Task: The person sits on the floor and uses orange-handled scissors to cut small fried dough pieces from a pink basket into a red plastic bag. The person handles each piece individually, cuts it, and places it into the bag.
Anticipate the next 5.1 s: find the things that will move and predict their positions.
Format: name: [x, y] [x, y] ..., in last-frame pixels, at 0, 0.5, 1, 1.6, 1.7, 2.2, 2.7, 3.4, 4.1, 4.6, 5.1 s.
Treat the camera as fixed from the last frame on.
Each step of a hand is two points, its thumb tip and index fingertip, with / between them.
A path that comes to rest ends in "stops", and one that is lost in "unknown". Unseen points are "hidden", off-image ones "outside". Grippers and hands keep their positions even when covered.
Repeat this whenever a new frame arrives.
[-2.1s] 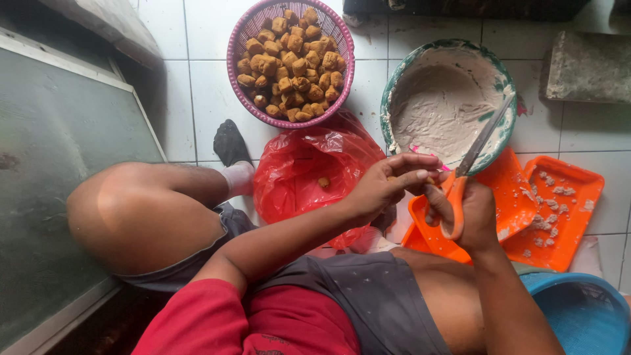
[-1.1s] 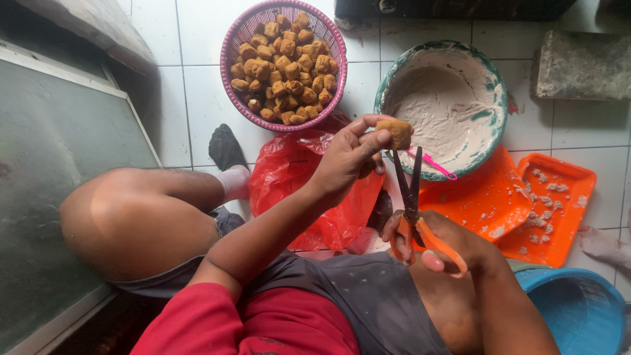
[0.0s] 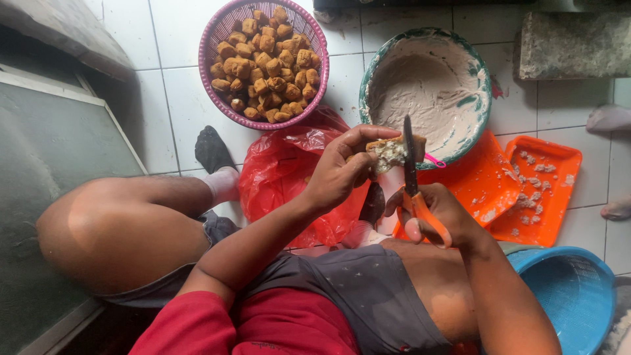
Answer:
orange-handled scissors: [412, 191] [412, 176] [404, 178] [399, 198] [395, 207] [397, 204] [398, 190] [422, 188] [413, 188] [409, 202] [406, 217]
fried dough piece: [396, 152] [325, 124] hidden hidden hidden hidden hidden hidden hidden hidden hidden
fried dough piece: hidden hidden [384, 182] [359, 105] [358, 106] [389, 146] [392, 149] hidden hidden hidden hidden
fried dough piece: [307, 184] [307, 184] [307, 184] hidden hidden hidden hidden hidden [329, 176] [366, 121] [384, 153]
left hand: [375, 156]/[395, 135] [315, 124]/[321, 121] [377, 157]/[395, 151] [346, 115]/[356, 98] [348, 115]/[355, 97] [384, 156]/[390, 141] [383, 162]/[388, 147] [327, 183]/[331, 185] [331, 187]/[326, 177] [361, 122]/[383, 107] [387, 159]/[399, 158]
right hand: [407, 228]/[392, 215] [402, 205]/[398, 200] [384, 200]/[394, 199] [422, 242]/[377, 225] [419, 247]/[375, 232] [416, 245]/[377, 231] [390, 223]/[387, 210] [402, 221]/[404, 210] [401, 220]/[398, 209] [422, 251]/[385, 222] [434, 259]/[382, 244]

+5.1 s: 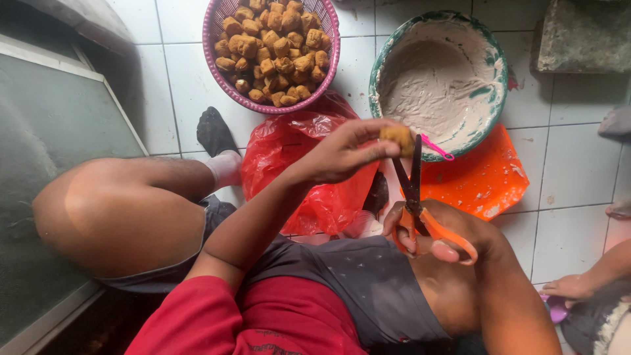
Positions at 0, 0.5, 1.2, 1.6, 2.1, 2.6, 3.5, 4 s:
orange-handled scissors: [414, 207] [409, 189] [420, 172] [424, 174] [451, 170] [431, 152] [448, 160] [420, 193]
fried dough piece: hidden hidden hidden hidden hidden hidden [362, 133] [398, 96]
fried dough piece: hidden hidden hidden hidden hidden hidden [348, 125] [368, 108]
left hand: [398, 146]/[410, 145] [400, 158]/[418, 143] [330, 152]/[334, 160] [299, 130]/[295, 128] [316, 136]/[312, 132] [311, 166]/[304, 154] [363, 146]/[357, 141] [388, 101]/[411, 78]
right hand: [444, 253]/[386, 234] [401, 231]/[395, 214] [404, 202]/[403, 195] [410, 205]/[407, 195] [435, 196]/[428, 186] [416, 184]/[411, 170] [427, 193]/[416, 171] [438, 239]/[389, 215]

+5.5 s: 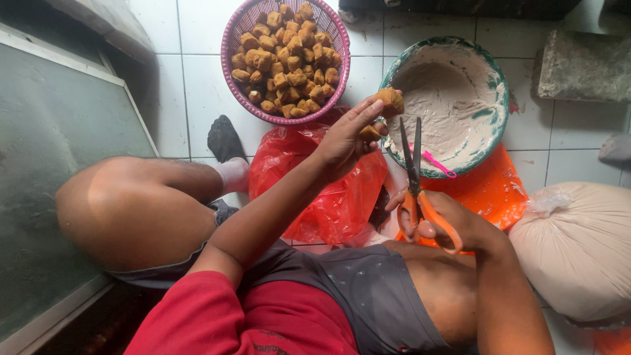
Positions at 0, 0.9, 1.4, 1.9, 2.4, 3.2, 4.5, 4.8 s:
orange-handled scissors: [415, 187] [414, 188] [419, 173] [419, 168] [400, 193] [406, 178] [466, 183] [466, 181]
fried dough piece: [388, 102] [410, 141] [409, 123] hidden hidden hidden hidden hidden
fried dough piece: [370, 133] [376, 146] [380, 153] [365, 115] [376, 109] [398, 139] hidden hidden
left hand: [378, 105]/[393, 99] [408, 149]/[416, 145] [385, 129]/[399, 137] [357, 103]/[371, 99] [364, 99]/[378, 87] [402, 151]/[405, 125] [347, 156]/[341, 139] [335, 151]/[331, 149]
right hand: [423, 232]/[392, 211] [405, 225]/[400, 210] [410, 205]/[405, 197] [407, 196]/[404, 192] [431, 236]/[381, 221] [397, 202]/[396, 195] [443, 208]/[438, 197] [441, 207]/[437, 199]

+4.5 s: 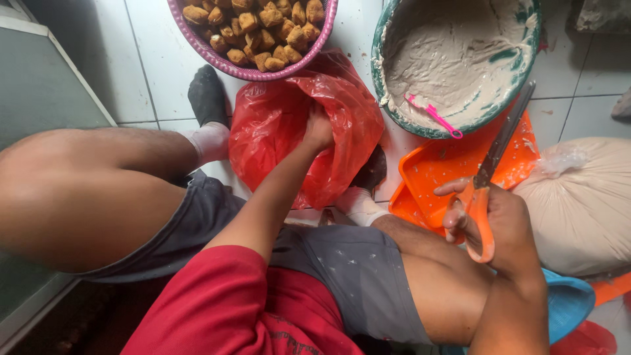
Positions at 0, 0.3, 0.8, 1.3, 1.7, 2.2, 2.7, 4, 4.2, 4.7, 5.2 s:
orange-handled scissors: [480, 182] [479, 176] [489, 164] [457, 162] [460, 180] [498, 262] [448, 209] [459, 260] [464, 258] [449, 202] [449, 241]
fried dough piece: hidden hidden hidden hidden hidden [525, 83] [464, 161] hidden hidden hidden hidden
fried dough piece: hidden hidden hidden hidden hidden [470, 134] hidden [469, 127] [472, 169] hidden hidden
fried dough piece: hidden hidden hidden hidden hidden hidden hidden hidden [423, 173] [318, 87] [417, 112]
left hand: [338, 120]/[331, 100] [323, 112]/[320, 109] [305, 105]/[305, 103] [323, 151]/[314, 157] [396, 144]/[394, 149] [519, 96]/[538, 51] [456, 174]/[455, 161] [456, 139]/[466, 113] [459, 182]/[471, 161] [329, 67]/[334, 63] [404, 114]/[422, 97]
right hand: [451, 212]/[444, 194] [447, 206]/[442, 192] [457, 197]/[448, 179] [426, 197]/[424, 168] [434, 211]/[436, 186] outside/[426, 252] [431, 256]/[422, 231] [486, 328]/[411, 268] [489, 316]/[413, 267] [432, 242]/[423, 224] [475, 318]/[407, 249]

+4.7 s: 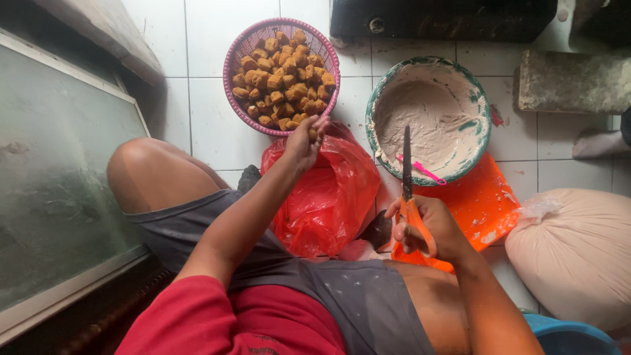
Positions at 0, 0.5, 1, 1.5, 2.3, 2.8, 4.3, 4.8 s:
orange-handled scissors: [407, 195] [398, 206] [388, 216] [404, 199] [371, 202] [453, 170] [404, 224] [418, 188]
red plastic bag: [320, 192] [320, 192] [320, 192] [320, 192] [316, 199] [348, 184] [341, 177] [341, 177]
fried dough piece: [314, 133] [371, 128] [375, 163] hidden hidden hidden hidden hidden
left hand: [321, 118]/[325, 117] [361, 126]/[375, 121] [376, 173]/[381, 143] [293, 101]/[275, 90] [330, 177]/[327, 183] [336, 187]/[331, 190] [389, 196]/[389, 200] [397, 171]/[405, 175]
right hand: [398, 228]/[392, 218] [416, 251]/[376, 227] [399, 265]/[370, 241] [385, 233]/[392, 212] [335, 219]/[351, 206] [425, 182]/[435, 178] [399, 263]/[385, 240] [391, 208]/[397, 199]

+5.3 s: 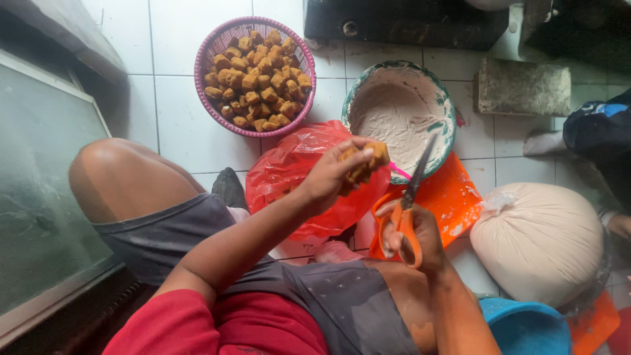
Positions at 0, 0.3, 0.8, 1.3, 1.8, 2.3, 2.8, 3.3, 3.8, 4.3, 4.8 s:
orange-handled scissors: [407, 202] [390, 230] [390, 221] [359, 227] [284, 206] [274, 208] [264, 211] [254, 214] [274, 170] [304, 192] [366, 184]
green bowl of batter: [398, 121] [398, 121] [398, 121] [398, 121] [398, 121] [391, 136] [346, 144] [346, 142] [356, 150] stops
pink plastic spoon: [399, 172] [399, 172] [399, 172] [399, 172] [399, 172] [398, 181] [375, 185] [384, 183] [367, 189] [367, 189] hidden
fried dough piece: [376, 154] [386, 148] [322, 126] hidden hidden hidden hidden hidden hidden hidden hidden
fried dough piece: [350, 156] [355, 152] [300, 135] [344, 217] hidden hidden hidden hidden hidden [296, 180] [337, 189]
left hand: [369, 151]/[380, 149] [373, 146]/[386, 135] [318, 128]/[323, 127] [364, 226]/[366, 223] [302, 188]/[294, 188] [283, 214]/[281, 204] [283, 217]/[287, 206] [272, 210]/[280, 200] [284, 160]/[279, 161] [315, 179]/[317, 170] [339, 188]/[341, 172]
right hand: [389, 236]/[378, 212] [409, 271]/[359, 248] [380, 251]/[379, 236] [353, 252]/[365, 228] [408, 179]/[393, 185] [383, 179]/[392, 189] [352, 203]/[370, 197] [384, 201]/[389, 203] [465, 245]/[466, 239] [306, 216]/[317, 195] [345, 213]/[356, 185]

